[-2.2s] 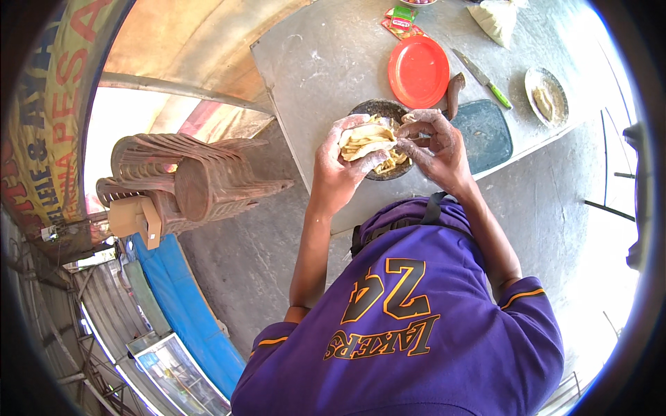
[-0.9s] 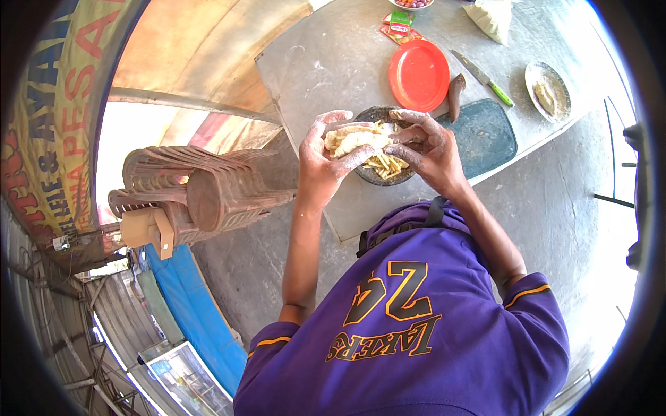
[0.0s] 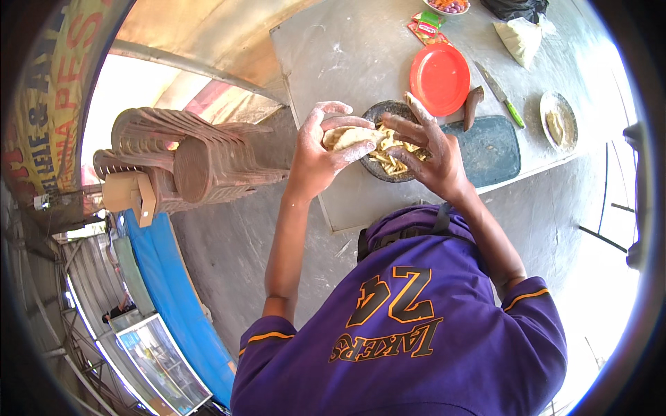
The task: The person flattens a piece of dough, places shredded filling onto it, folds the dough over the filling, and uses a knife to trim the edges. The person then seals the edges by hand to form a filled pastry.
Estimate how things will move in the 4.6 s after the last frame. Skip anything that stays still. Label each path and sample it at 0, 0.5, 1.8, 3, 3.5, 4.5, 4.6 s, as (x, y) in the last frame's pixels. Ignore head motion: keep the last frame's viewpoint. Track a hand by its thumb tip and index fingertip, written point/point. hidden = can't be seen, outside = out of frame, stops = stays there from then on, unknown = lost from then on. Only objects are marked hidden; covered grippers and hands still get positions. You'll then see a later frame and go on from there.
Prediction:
filled dough pastry: (352, 138) (366, 128) (365, 140) (368, 137) (371, 141) (398, 165) (400, 161)
left hand: (370, 143)/(347, 110) (382, 144)/(363, 97) (387, 146)/(368, 107) (385, 147)/(367, 101) (390, 155)/(371, 100) (390, 158)/(390, 145) (390, 158)/(392, 146)
right hand: (392, 155)/(405, 100) (398, 142)/(412, 101) (415, 139)/(432, 91) (402, 149)/(412, 106) (398, 152)/(412, 101) (426, 158)/(427, 139) (432, 155)/(432, 138)

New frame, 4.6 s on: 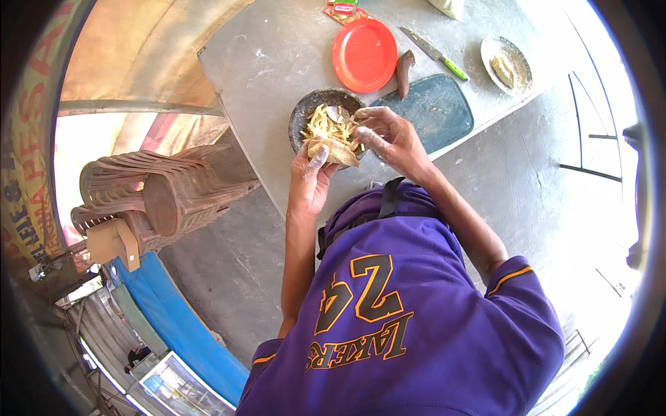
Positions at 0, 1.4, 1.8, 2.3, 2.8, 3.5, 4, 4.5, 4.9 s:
filled dough pastry: (333, 149) (414, 126) (432, 124) (427, 120) (427, 122) stops
green-handled knife: hidden (430, 59) (453, 85) (457, 110) (453, 136) (449, 140) stops
left hand: (321, 149)/(322, 136) (413, 128)/(402, 115) (438, 127)/(429, 116) (432, 123)/(416, 107) (430, 126)/(413, 112) (430, 125)/(411, 111) (428, 126)/(409, 115) (430, 126)/(407, 124) (430, 129)/(407, 121)
right hand: (363, 134)/(362, 117) (446, 77)/(447, 62) (469, 96)/(472, 92) (475, 121)/(475, 115) (472, 150)/(472, 150) (468, 159)/(468, 156) (469, 156)/(468, 154) (464, 161)/(466, 159) (464, 161)/(463, 162)

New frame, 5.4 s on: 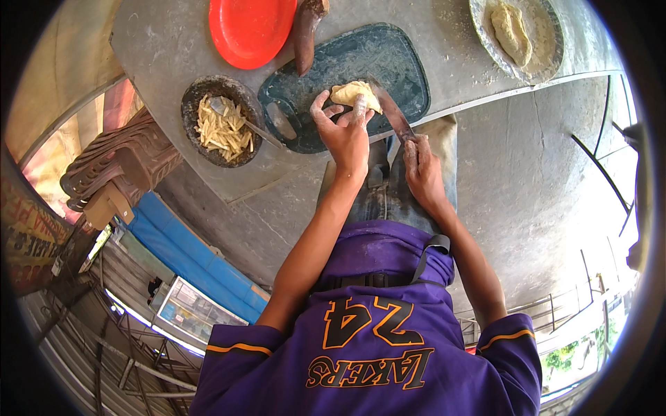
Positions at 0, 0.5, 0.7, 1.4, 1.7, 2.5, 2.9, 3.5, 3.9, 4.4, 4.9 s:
green-handled knife: (395, 118) (407, 109) (397, 113) (400, 97) (397, 94) (394, 81) (384, 82) (392, 77) (390, 90) (392, 82) (394, 80)
left hand: (363, 98)/(329, 92) (365, 98)/(333, 93) (363, 96)/(332, 97) (365, 93)/(324, 84) (360, 88)/(323, 80) (357, 85)/(323, 71) (352, 80)/(342, 81) (351, 79)/(341, 75) (351, 79)/(344, 74) (357, 82)/(345, 74) (375, 96)/(344, 71)
right hand: (408, 147)/(410, 144) (412, 144)/(413, 142) (406, 144)/(408, 142) (423, 127)/(424, 126) (424, 112)/(428, 112) (428, 95)/(429, 96) (418, 96)/(419, 96) (420, 96)/(422, 96) (416, 109)/(419, 109) (422, 103)/(425, 105) (421, 93)/(427, 93)

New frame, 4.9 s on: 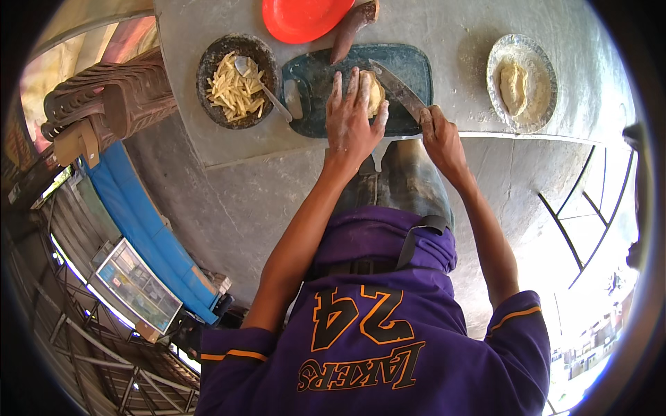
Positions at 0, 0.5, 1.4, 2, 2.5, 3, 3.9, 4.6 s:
filled dough pastry: (371, 94) (372, 92) (370, 92) (368, 92) (369, 97) (369, 94) (383, 85) (373, 87)
green-handled knife: (404, 97) (407, 86) (393, 99) (389, 106) (384, 113) (377, 118) (407, 132) (386, 116)
left hand: (385, 104)/(366, 75) (377, 108)/(367, 81) (374, 107)/(368, 77) (374, 112)/(367, 80) (371, 119)/(369, 78) (364, 118)/(374, 80) (380, 84)/(386, 81) (370, 92)/(360, 65)
right hand: (423, 113)/(427, 116) (426, 108)/(428, 103) (406, 130)/(403, 112) (398, 140)/(396, 122) (384, 151)/(386, 133) (369, 151)/(374, 134) (390, 162)/(399, 151) (378, 147)/(387, 132)

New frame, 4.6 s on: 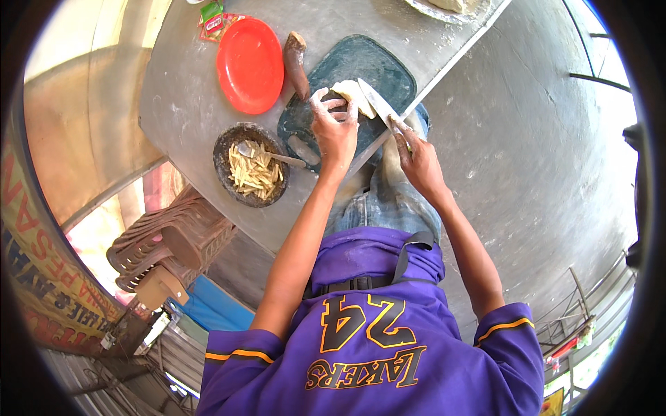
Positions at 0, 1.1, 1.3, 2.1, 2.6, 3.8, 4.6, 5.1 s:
green-handled knife: (384, 110) (409, 100) (389, 72) (395, 73) (388, 113) (390, 108) (397, 91) (395, 91)
left hand: (354, 102)/(330, 88) (362, 104)/(344, 84) (361, 107)/(350, 88) (365, 108)/(353, 88) (369, 106)/(349, 91) (375, 110)/(347, 96) (377, 105)/(355, 88) (374, 101)/(350, 85)
right hand: (399, 141)/(397, 124) (396, 130)/(415, 115) (386, 108)/(403, 90) (399, 103)/(414, 79) (394, 150)/(392, 130) (394, 148)/(390, 125) (405, 123)/(395, 101) (408, 118)/(397, 100)

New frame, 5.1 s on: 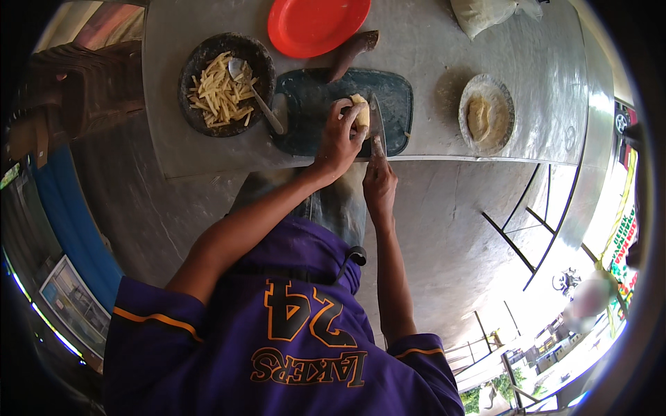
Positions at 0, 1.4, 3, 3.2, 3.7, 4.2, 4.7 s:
filled dough pastry: (360, 112) (359, 111) (366, 107) (392, 74) (449, 68) (360, 116) (337, 120)
green-handled knife: (377, 130) (380, 119) (414, 98) (423, 101) (463, 116) stops
left hand: (365, 128)/(364, 103) (364, 122)/(359, 96) (360, 107)/(361, 95) (387, 82)/(387, 57) (416, 74)/(426, 40) (342, 114)/(347, 108) (320, 109)/(331, 111)
right hand: (373, 159)/(376, 140) (389, 149)/(386, 127) (417, 118)/(428, 96) (405, 98)/(402, 73) (452, 94)/(456, 42) (377, 112)/(364, 107) (346, 119)/(343, 99)

